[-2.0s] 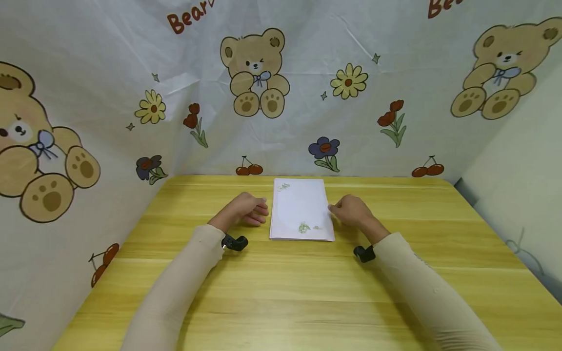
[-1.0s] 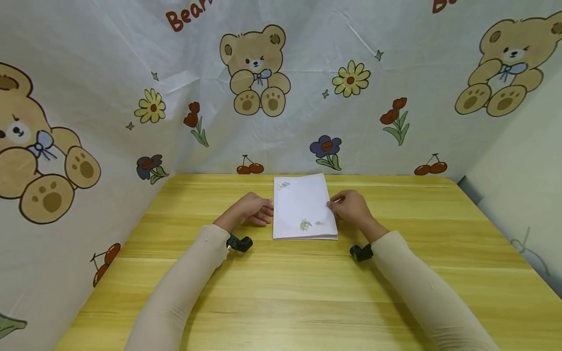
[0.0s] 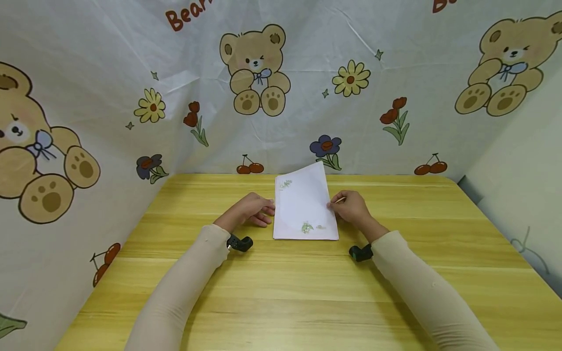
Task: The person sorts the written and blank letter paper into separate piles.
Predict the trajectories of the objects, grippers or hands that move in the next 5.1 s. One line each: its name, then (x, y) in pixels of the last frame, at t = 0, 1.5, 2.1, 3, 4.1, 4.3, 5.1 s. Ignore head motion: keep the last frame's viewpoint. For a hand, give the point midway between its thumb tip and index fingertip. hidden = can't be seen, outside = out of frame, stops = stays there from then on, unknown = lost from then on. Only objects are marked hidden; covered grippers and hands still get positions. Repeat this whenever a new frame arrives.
blank letter paper sheet: (304, 203) (293, 193) (266, 193) (233, 206) stops
right hand: (335, 205) (326, 196) (298, 197) (266, 208) (305, 194) (320, 194) (338, 198)

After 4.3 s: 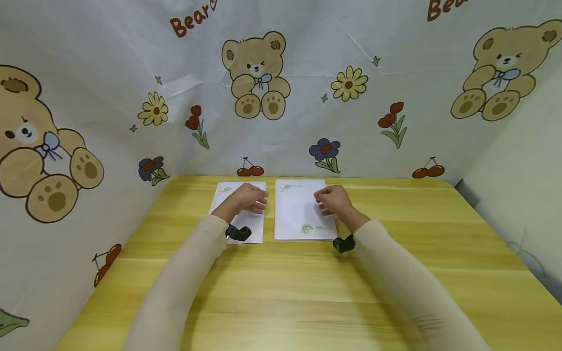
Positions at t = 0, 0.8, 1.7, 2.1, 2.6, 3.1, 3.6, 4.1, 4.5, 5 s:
written letter paper sheet: (304, 209) (304, 209) (303, 208) (303, 202) (310, 196) (326, 194) (357, 201) (366, 205) (369, 208) (370, 211)
left hand: (270, 195) (278, 199) (278, 199) (276, 199) (287, 198) (302, 197) (333, 202) (343, 205) (346, 207) (340, 204)
right hand: (319, 196) (336, 200) (333, 200) (333, 200) (342, 196) (358, 193) (390, 195) (400, 200) stops

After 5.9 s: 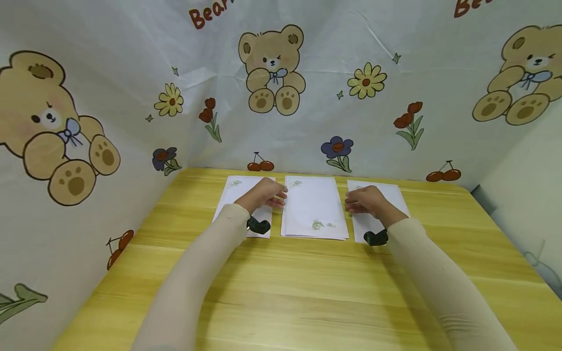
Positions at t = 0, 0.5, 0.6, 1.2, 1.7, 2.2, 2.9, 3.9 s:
blank letter paper sheet: (313, 206) (313, 206) (313, 206) (312, 205) (313, 197) (306, 193) (278, 195) (247, 200)
left hand: (290, 191) (287, 197) (287, 197) (286, 198) (285, 196) (281, 193) (255, 192) (224, 196)
right hand: (351, 196) (348, 197) (348, 197) (343, 197) (343, 194) (336, 189) (309, 191) (277, 197)

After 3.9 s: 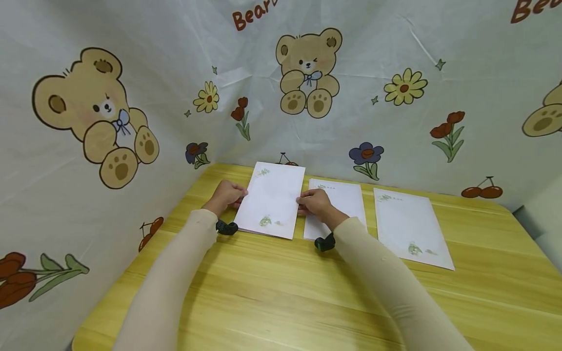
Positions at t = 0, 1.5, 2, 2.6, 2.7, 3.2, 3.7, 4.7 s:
written letter paper sheet: (336, 211) (336, 211) (336, 211) (336, 211) (336, 211) (336, 211) (355, 212) (352, 199)
left hand: (250, 193) (243, 195) (274, 188) (310, 199) (310, 199) (313, 199) (312, 199) (317, 196)
right hand: (302, 199) (298, 203) (317, 195) (376, 201) (377, 202) (376, 206) (374, 202) (375, 198)

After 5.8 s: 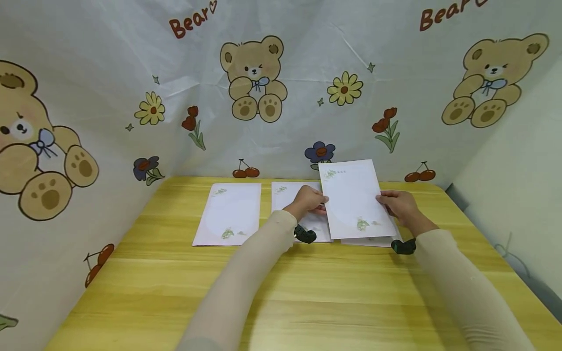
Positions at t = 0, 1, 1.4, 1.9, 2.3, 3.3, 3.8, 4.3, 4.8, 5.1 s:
written letter paper sheet: (355, 200) (368, 212) (366, 213) stops
blank letter paper sheet: (299, 210) (299, 210) (299, 210) (299, 210) (299, 210) (299, 210) (299, 210) (299, 210) (277, 204) (277, 198)
left hand: (332, 200) (346, 208) (343, 208) (338, 205) (323, 197) (269, 199) stops
right hand: (383, 195) (399, 209) (398, 212) (396, 213) (395, 206) (333, 196) (330, 196) (331, 194) (325, 198) (326, 197)

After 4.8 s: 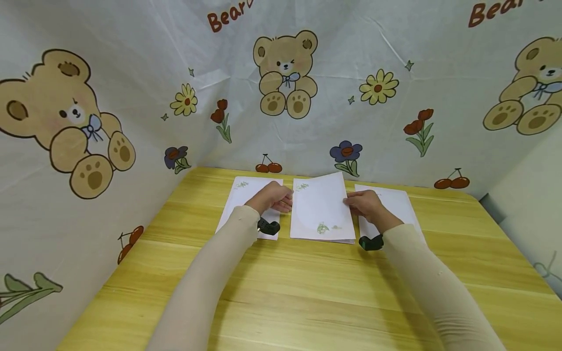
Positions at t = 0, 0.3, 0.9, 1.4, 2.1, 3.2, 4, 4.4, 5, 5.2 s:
blank letter paper sheet: (321, 207) (321, 200) (316, 196) (307, 197) (280, 195) (254, 205) stops
left hand: (296, 196) (293, 196) (292, 192) (284, 191) (256, 190) (232, 196) (227, 196) (226, 195) (243, 185) (262, 186)
right hand: (349, 198) (350, 197) (346, 193) (336, 193) (310, 196) (283, 203) (282, 205) (284, 204) (312, 198) (326, 197)

